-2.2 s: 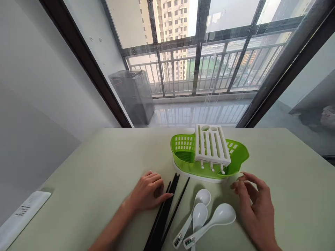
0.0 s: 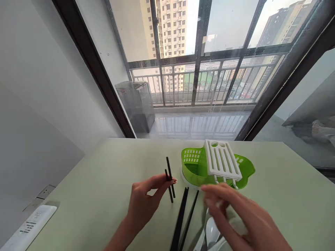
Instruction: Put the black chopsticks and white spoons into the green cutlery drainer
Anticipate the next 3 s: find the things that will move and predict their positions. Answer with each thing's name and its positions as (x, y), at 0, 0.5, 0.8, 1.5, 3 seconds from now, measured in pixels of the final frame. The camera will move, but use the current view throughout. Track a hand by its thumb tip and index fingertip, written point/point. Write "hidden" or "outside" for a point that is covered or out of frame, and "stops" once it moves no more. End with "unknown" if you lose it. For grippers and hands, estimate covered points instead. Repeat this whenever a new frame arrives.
pair of black chopsticks: (170, 181) (176, 184) (179, 184) (183, 186) (205, 147)
left hand: (171, 182)/(175, 179) (175, 188)/(178, 184) (178, 193)/(180, 190) (181, 201)/(182, 200) (165, 179)/(169, 186)
right hand: (209, 211)/(200, 196) (173, 180)/(180, 192) (176, 183)/(184, 194) (180, 187)/(187, 196) (207, 128)/(211, 126)

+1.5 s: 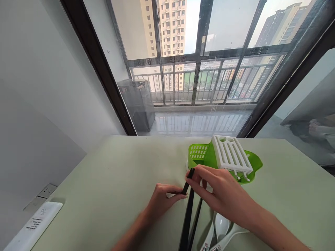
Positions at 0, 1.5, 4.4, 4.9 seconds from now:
pair of black chopsticks: (188, 181) (208, 142) stops
pair of black chopsticks: (187, 218) (187, 218) (154, 182) (158, 180)
left hand: (187, 196)/(187, 195) (170, 174)/(174, 182) (162, 175)/(159, 176) (166, 177)/(164, 177)
right hand: (190, 180)/(197, 188) (213, 123)/(216, 122) unknown

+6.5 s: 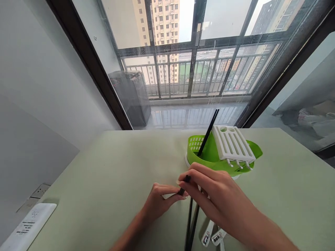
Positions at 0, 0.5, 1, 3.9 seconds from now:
pair of black chopsticks: (184, 185) (187, 185) (219, 119) (206, 131)
pair of black chopsticks: (192, 220) (192, 220) (192, 220) (206, 206)
left hand: (186, 197)/(188, 196) (183, 193)/(185, 188) (165, 170)/(169, 172) (194, 206)/(195, 208)
right hand: (184, 184)/(184, 191) (194, 176)/(195, 184) (226, 103)/(231, 108) unknown

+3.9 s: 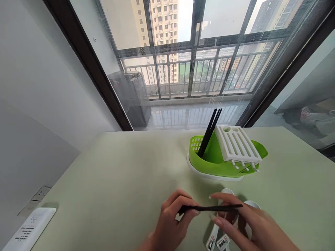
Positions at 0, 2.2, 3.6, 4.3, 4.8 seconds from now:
pair of black chopsticks: (209, 208) (229, 128) (213, 134) stops
large white spoon: (237, 224) (237, 224) (237, 224) (240, 219) (234, 185)
left hand: (197, 209)/(198, 211) (182, 184)/(184, 184) (189, 191)/(190, 197) (191, 193)/(193, 202) (193, 194)/(193, 203)

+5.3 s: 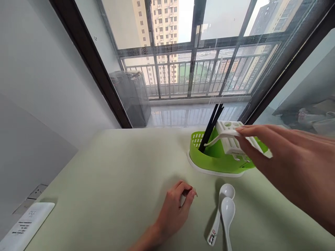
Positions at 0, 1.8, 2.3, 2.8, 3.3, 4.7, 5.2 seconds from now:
large white spoon: (226, 133) (215, 156) stops
white spoon: (227, 220) (227, 220) (227, 220) (227, 183) (227, 120) (201, 151) (201, 151)
right hand: (242, 138)/(240, 134) (241, 206)/(237, 200) (230, 200)/(230, 197) unknown

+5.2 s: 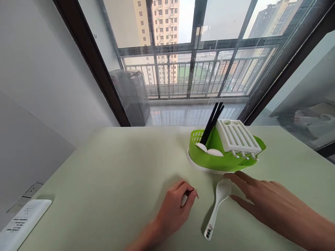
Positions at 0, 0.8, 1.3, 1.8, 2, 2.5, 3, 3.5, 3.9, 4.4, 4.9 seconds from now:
green cutlery drainer: (225, 149) (225, 149) (225, 149) (225, 149) (225, 149) (225, 149) (221, 152) (227, 151) (241, 145) (257, 141) (261, 140)
white spoon: (217, 204) hidden hidden (196, 133) (194, 130) (193, 139) stops

